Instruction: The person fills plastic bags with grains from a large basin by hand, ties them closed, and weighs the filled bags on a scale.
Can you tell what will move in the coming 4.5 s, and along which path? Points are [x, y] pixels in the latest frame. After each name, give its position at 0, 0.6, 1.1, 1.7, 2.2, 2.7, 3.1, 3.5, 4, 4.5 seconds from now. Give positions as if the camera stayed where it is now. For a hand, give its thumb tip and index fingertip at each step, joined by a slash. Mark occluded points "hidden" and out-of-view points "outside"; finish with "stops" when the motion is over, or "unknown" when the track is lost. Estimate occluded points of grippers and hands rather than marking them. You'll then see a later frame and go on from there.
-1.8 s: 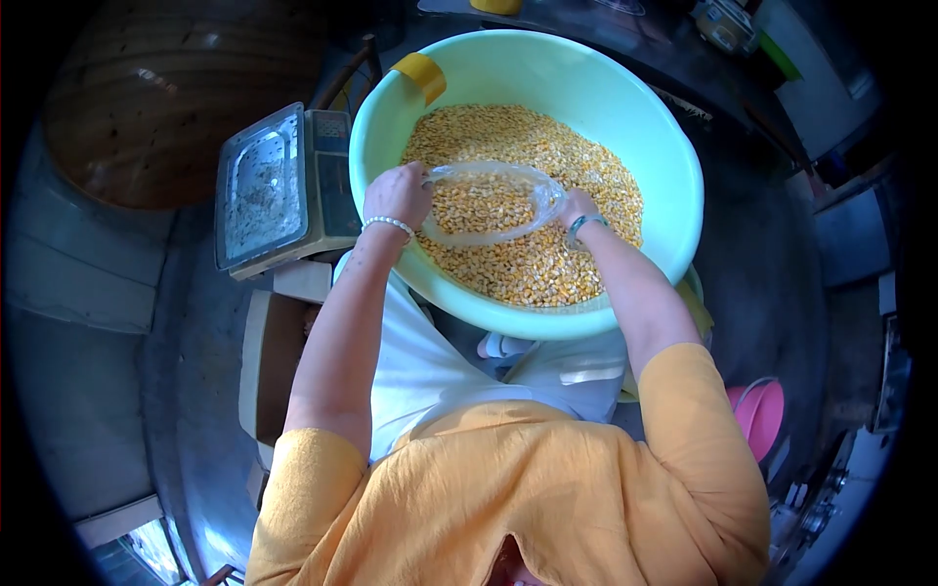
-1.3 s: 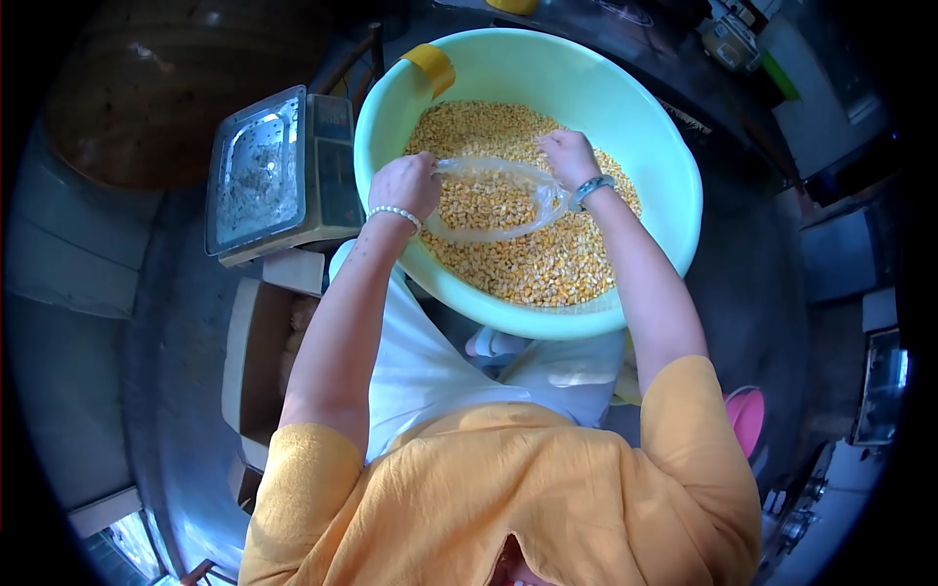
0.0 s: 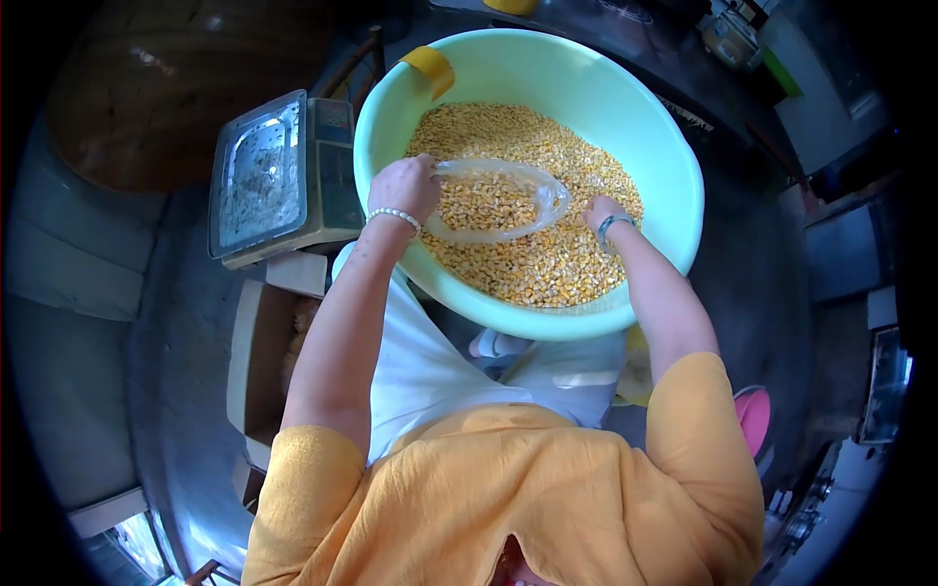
right hand: [585, 206]/[591, 209] [568, 218]/[571, 222] [560, 209]/[564, 216] [493, 156]/[506, 173] [510, 174]/[511, 182] [578, 155]/[573, 155] [537, 197]/[545, 203] [539, 202]/[548, 212] [547, 197]/[555, 204] [492, 155]/[499, 172]

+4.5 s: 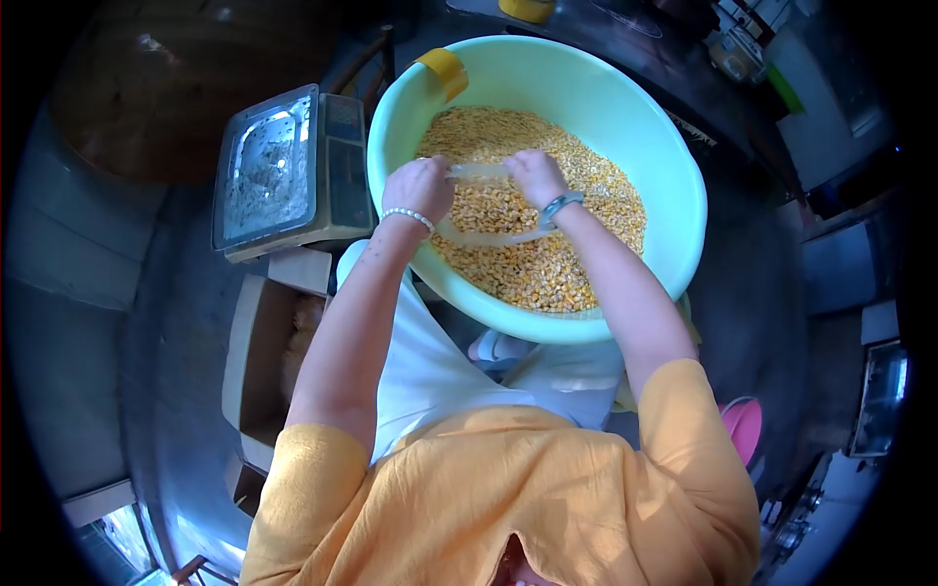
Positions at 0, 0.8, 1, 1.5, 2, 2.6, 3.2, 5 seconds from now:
right hand: [505, 160]/[511, 177] [543, 142]/[537, 130] [587, 174]/[586, 167] [546, 202]/[553, 217] [547, 208]/[558, 218] [574, 188]/[578, 200] [498, 167]/[507, 182] [558, 208]/[564, 215]

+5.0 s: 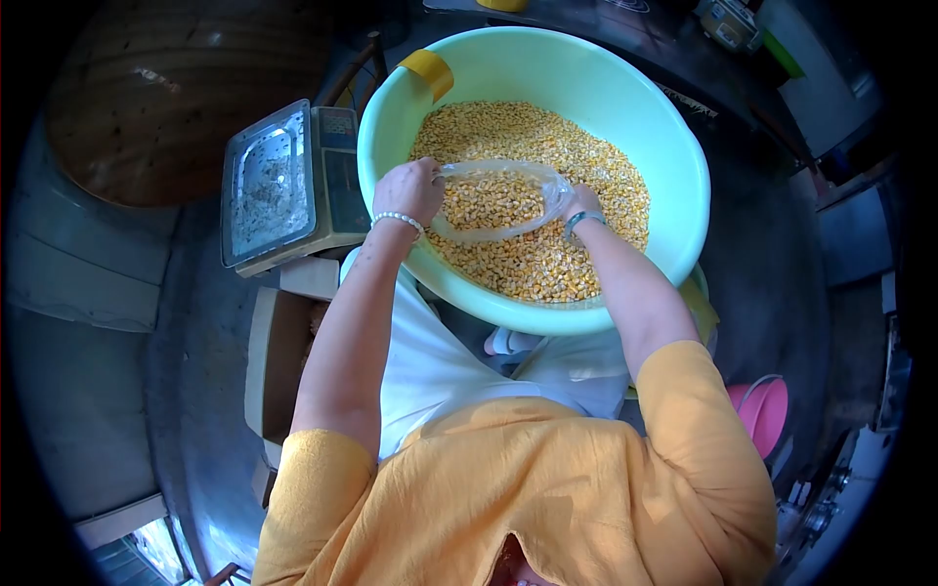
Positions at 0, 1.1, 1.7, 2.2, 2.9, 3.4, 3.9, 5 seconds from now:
clear plastic bag of corn kernels: hidden [480, 204] [483, 199] [495, 200] [488, 167] [316, 135] [252, 169] [251, 185]
right hand: [558, 196]/[566, 202] [459, 173]/[473, 184] [492, 152]/[498, 151] [525, 174]/[533, 179] [532, 127]/[536, 133] [344, 62]/[355, 65] [237, 117]/[244, 113] [427, 307]/[402, 291]

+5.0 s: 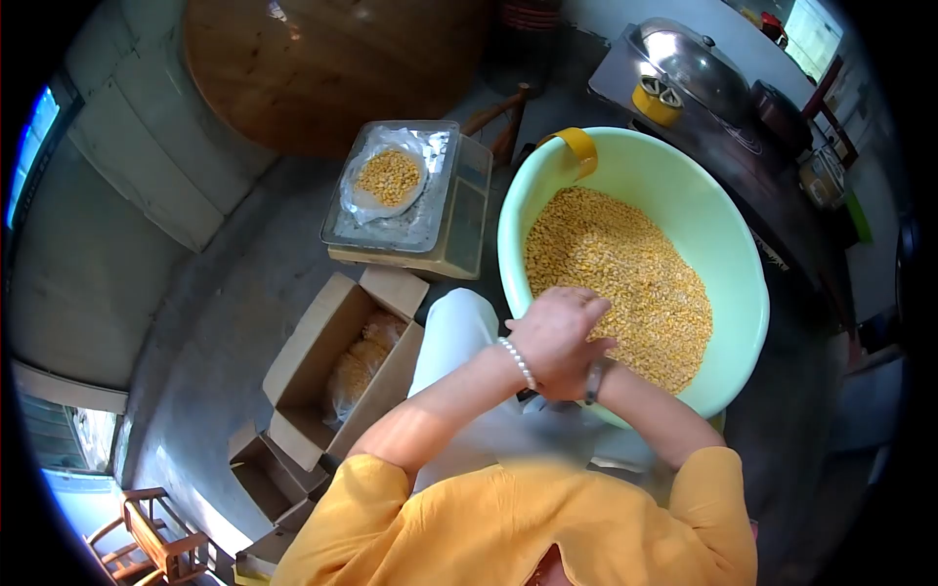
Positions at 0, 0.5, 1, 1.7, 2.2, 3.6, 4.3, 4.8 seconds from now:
left hand: [606, 344]/[605, 311] [670, 408]/[655, 390] [654, 532]/[676, 520] [641, 569]/[653, 561] [633, 574]/[641, 567] [482, 308]/[487, 291] [327, 249]/[314, 221] [353, 197]/[362, 176]
right hand: [522, 364]/[508, 343] [521, 364]/[517, 357] [437, 519]/[438, 509] [458, 551]/[442, 536] [453, 540]/[434, 527] [461, 346]/[454, 334] [476, 311]/[476, 298] [468, 318]/[471, 304]

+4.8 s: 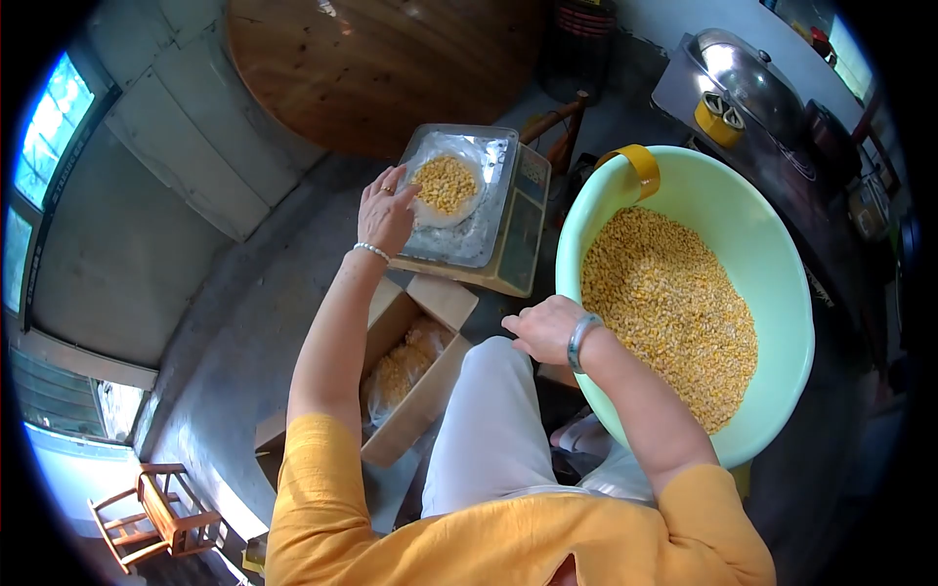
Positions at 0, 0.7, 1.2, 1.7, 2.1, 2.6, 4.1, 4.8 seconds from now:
clear plastic bag of corn kernels: [444, 185] [444, 185] [449, 178] [446, 163] [485, 155] [693, 281] [667, 331] [658, 336]
left hand: [405, 206]/[416, 185] [425, 158]/[435, 122] [443, 119]/[443, 114] [419, 76]/[425, 70] [487, 25]/[505, 13] [738, 189]/[738, 184] [665, 281]/[671, 289] [649, 293]/[653, 291]
right hand: [519, 344]/[523, 330] [517, 339]/[516, 326] [517, 338]/[520, 328] [518, 331]/[522, 326] [543, 320]/[537, 317] [740, 298]/[739, 289] [699, 304]/[690, 310] [706, 303]/[697, 314]

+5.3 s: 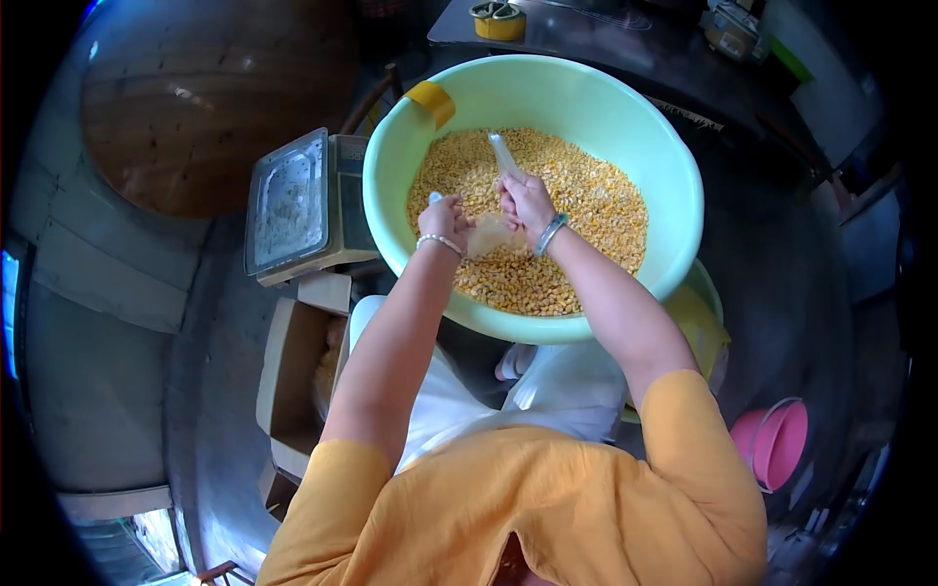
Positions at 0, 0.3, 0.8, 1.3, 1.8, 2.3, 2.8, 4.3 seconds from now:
left hand: [458, 193]/[456, 194] [479, 171]/[476, 178] [454, 171]/[462, 179] [497, 173]/[494, 161] [505, 221]/[492, 186] [502, 206]/[503, 210] [481, 173]/[490, 164] [490, 199]/[494, 191]
right hand: [504, 174]/[500, 191] [493, 178]/[489, 195] [487, 188]/[483, 201] [475, 213]/[488, 208] [504, 158]/[494, 190] [493, 171]/[489, 184] [476, 212]/[475, 181] [504, 168]/[495, 191]

